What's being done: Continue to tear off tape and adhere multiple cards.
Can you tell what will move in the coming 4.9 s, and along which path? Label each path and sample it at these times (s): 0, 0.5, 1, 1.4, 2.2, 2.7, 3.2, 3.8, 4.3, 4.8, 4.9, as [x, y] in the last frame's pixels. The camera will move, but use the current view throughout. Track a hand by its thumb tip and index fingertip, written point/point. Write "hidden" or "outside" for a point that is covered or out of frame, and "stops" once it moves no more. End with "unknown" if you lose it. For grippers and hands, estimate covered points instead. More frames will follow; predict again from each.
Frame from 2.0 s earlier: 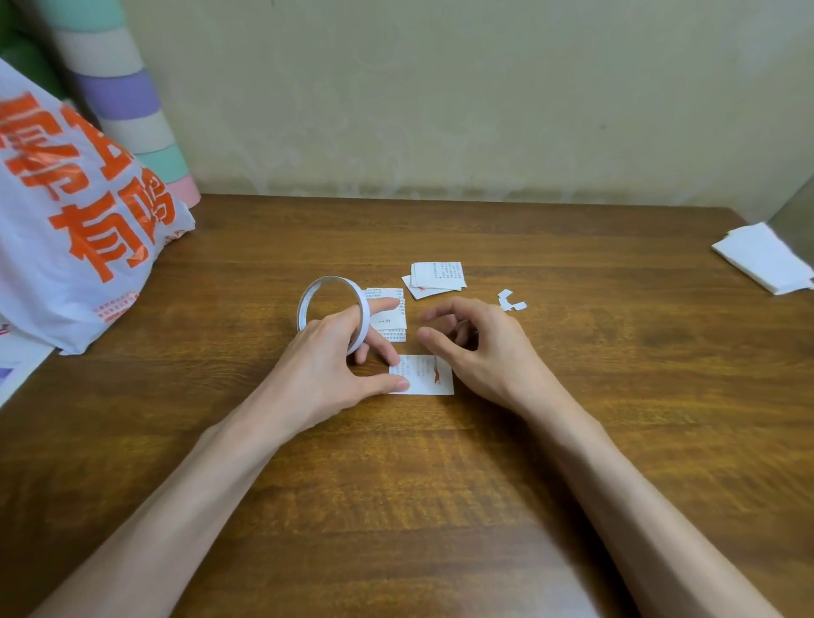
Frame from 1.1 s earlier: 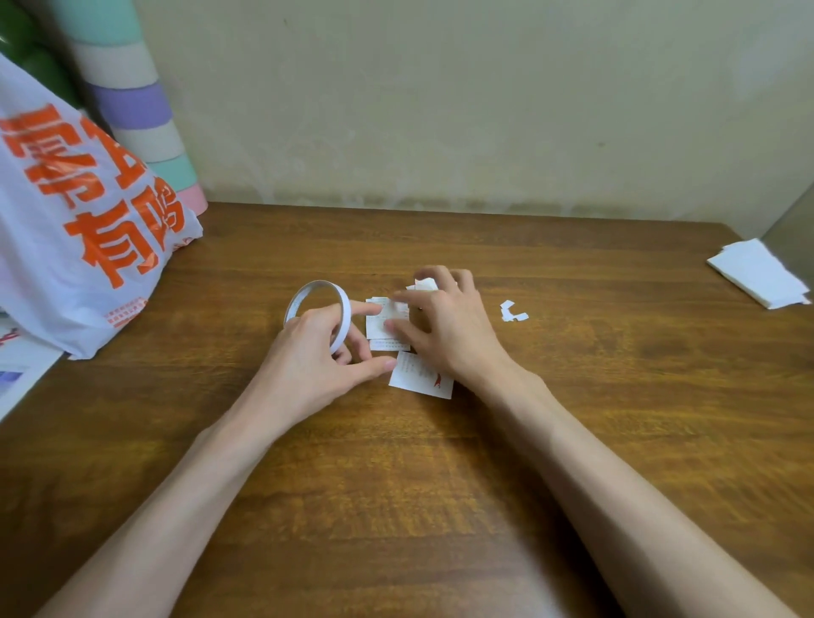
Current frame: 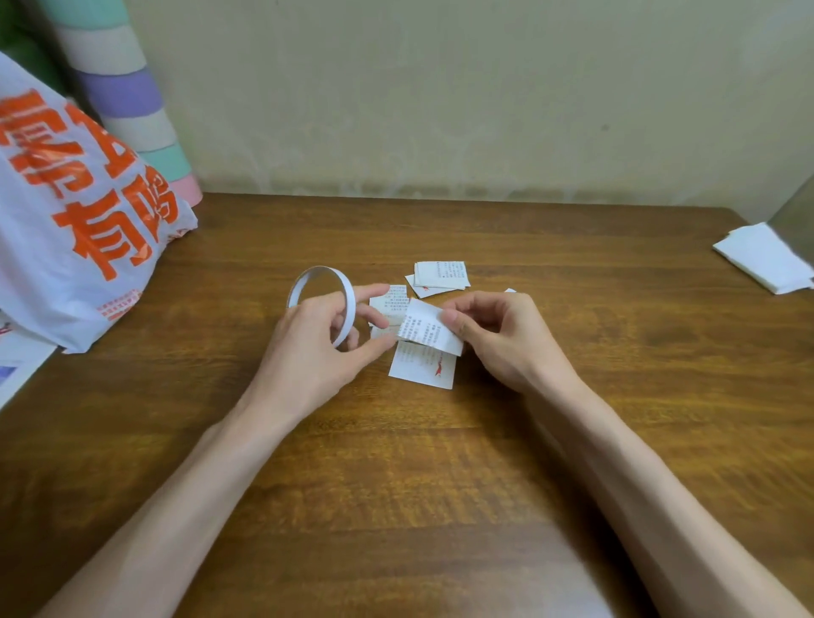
white tape roll: [322, 307] [342, 314] [326, 309] [316, 306] [322, 312] [326, 314] [328, 316] stops
printed card with red mark: [424, 364] [420, 370] [421, 383] [421, 383] [421, 383] [421, 383] [421, 383] [421, 383] hidden hidden hidden
white printed card: [431, 327] [450, 330] [436, 341] [427, 357] [421, 365] stops
left hand: [393, 335]/[391, 301] [424, 386]/[414, 347] [395, 357]/[393, 318] [374, 331]/[381, 305] [388, 355]/[388, 289] [385, 356]/[391, 311] [395, 357]/[395, 312] [407, 365]/[399, 306] [404, 365]/[398, 309] [403, 367]/[398, 317] [402, 367]/[398, 320]
right hand: [444, 311]/[439, 321] [458, 309]/[454, 319] [444, 315]/[445, 328] [434, 329]/[435, 343] [424, 338]/[425, 348] [424, 338]/[426, 350] [424, 340]/[426, 352] [422, 341]/[422, 351] [417, 347]/[423, 347] [429, 348]/[428, 329] [434, 346]/[429, 328]

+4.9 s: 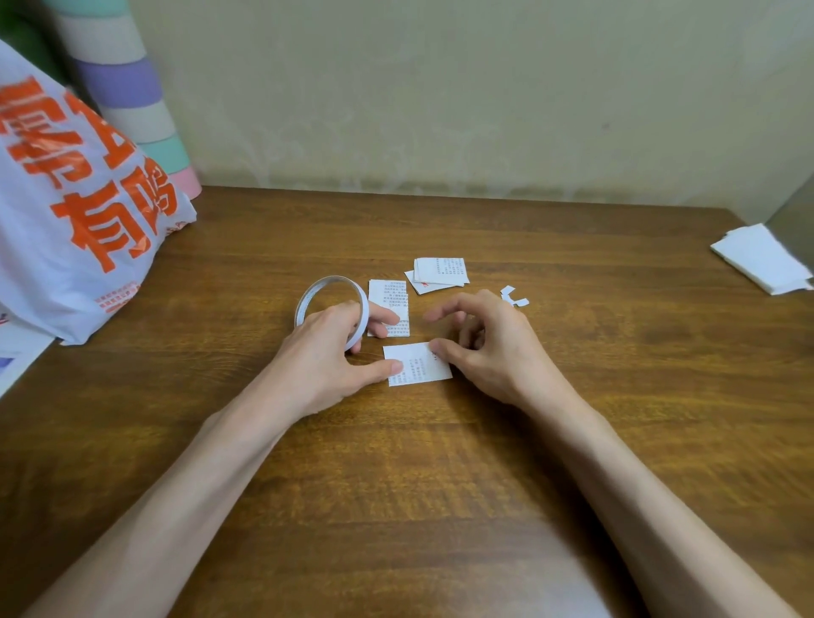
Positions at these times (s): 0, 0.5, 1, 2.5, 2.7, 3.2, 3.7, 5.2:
white printed card: [417, 363] [415, 366] [412, 323] [412, 321] [411, 312] [405, 305] [414, 326] [407, 312]
left hand: [401, 363]/[397, 315] [404, 364]/[398, 320] [399, 323]/[393, 294] [399, 316]/[404, 309] [397, 310]/[403, 302] [394, 312]/[397, 320] [400, 313]/[405, 312] [400, 308]/[408, 294]
right hand: [432, 342]/[428, 325] [414, 373]/[427, 360] [413, 333]/[426, 286] [420, 315]/[419, 322] [417, 318]/[419, 324] [420, 315]/[420, 315] [419, 315]/[418, 319] [419, 324]/[422, 316]

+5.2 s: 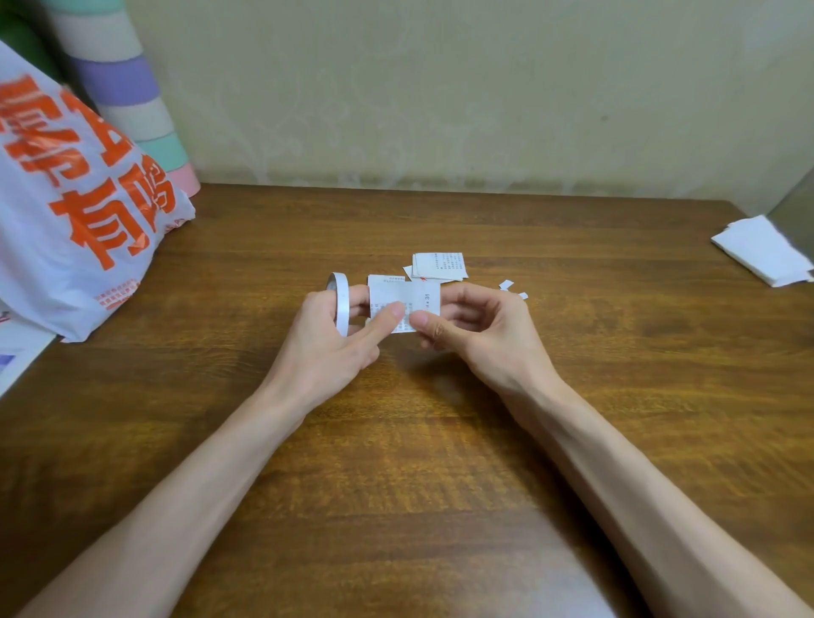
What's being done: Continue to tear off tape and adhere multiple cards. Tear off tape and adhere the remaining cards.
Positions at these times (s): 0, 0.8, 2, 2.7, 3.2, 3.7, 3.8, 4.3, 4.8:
white tape roll: [340, 305] [348, 311] [330, 297] [366, 273] [374, 271] [370, 281] [371, 279] [357, 272] [363, 287]
white printed card: [404, 306] [413, 324] [424, 287] [438, 268] [438, 265] stops
left hand: [397, 302]/[406, 288] [400, 317]/[404, 315] [391, 304]/[380, 301] [391, 289]/[403, 305] [389, 294]/[403, 319] [384, 289]/[406, 304] [387, 290]/[406, 317] [390, 299]/[381, 326] [379, 296]/[383, 318]
right hand: [417, 318]/[420, 310] [419, 310]/[417, 314] [443, 290]/[449, 290] [450, 256]/[470, 239] [408, 281]/[405, 259] [428, 286]/[429, 248] [408, 298]/[408, 261] [406, 311]/[398, 264] [405, 314]/[397, 279]

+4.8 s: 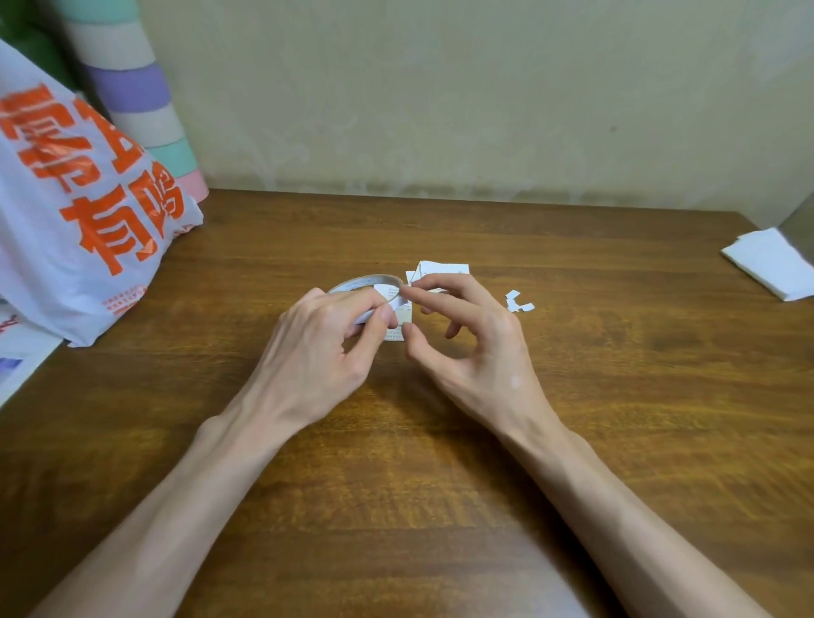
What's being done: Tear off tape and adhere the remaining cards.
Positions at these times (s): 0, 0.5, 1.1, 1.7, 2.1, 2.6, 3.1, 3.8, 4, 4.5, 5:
white tape roll: [369, 297] [372, 309] [384, 286] [346, 301] [323, 295] [314, 292] [317, 292] [348, 309] stops
small piece of white tape: hidden hidden hidden [419, 281] [409, 293] [403, 290] [401, 289] [419, 301] stops
left hand: [385, 307]/[389, 328] [393, 318]/[393, 341] [372, 280]/[380, 323] [414, 303]/[412, 324] [404, 294]/[405, 289] [397, 292]/[394, 290] [392, 284]/[394, 291] [394, 317]/[414, 312] [394, 315]/[417, 304] stops
right hand: [411, 325]/[404, 290] [409, 321]/[411, 324] [426, 289]/[423, 295] [436, 283]/[419, 285] [422, 300]/[409, 304] [420, 300]/[405, 297] [423, 307]/[429, 262] [427, 313]/[434, 315] [423, 308]/[431, 312] [425, 311]/[424, 313] [426, 317]/[424, 318]

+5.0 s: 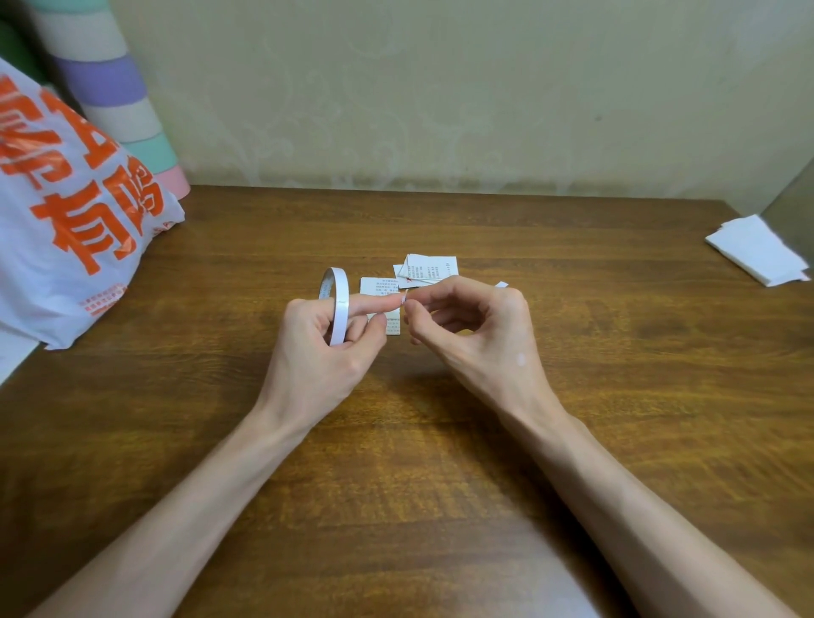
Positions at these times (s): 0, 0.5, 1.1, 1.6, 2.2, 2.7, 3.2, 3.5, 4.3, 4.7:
white tape roll: [334, 306] [338, 306] [341, 308] [309, 295] [334, 305] stops
small piece of white tape: [403, 296] [405, 295] [407, 286] [382, 289] [409, 288] stops
left hand: [378, 311]/[403, 297] [379, 312]/[404, 297] [386, 313]/[407, 282] [377, 288]/[379, 295] [381, 311]/[401, 289] [380, 312]/[406, 301] [382, 314]/[402, 312] [377, 318]/[386, 328] [384, 320]/[403, 316] [387, 316]/[415, 295]

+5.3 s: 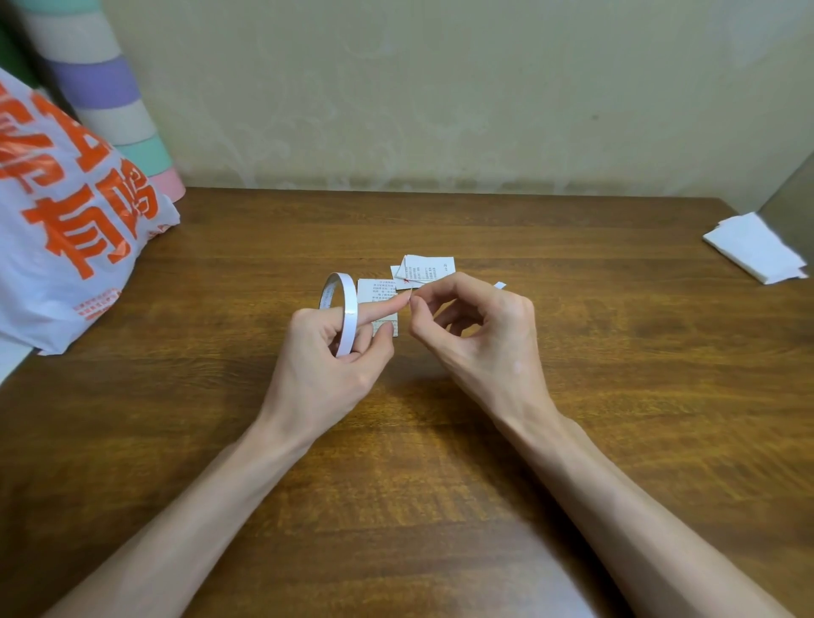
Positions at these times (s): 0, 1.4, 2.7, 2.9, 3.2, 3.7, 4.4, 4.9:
white tape roll: [340, 313] [337, 311] [333, 309] [332, 308] [341, 311] [339, 308] [305, 297] [301, 297]
small piece of white tape: [411, 293] [411, 294] [416, 285] [429, 281] [490, 276] [487, 300] stops
left hand: [387, 320]/[414, 298] [382, 319]/[399, 313] [385, 312]/[400, 282] [383, 309]/[398, 282] [392, 313]/[413, 294] [386, 316]/[402, 324] [353, 295]/[369, 270] [350, 293]/[367, 269]
right hand: [418, 306]/[420, 311] [417, 308]/[421, 314] [433, 294]/[436, 302] [440, 292]/[440, 297] [504, 288]/[496, 280] [514, 287]/[511, 281] [390, 305]/[390, 284] [385, 292]/[386, 297]

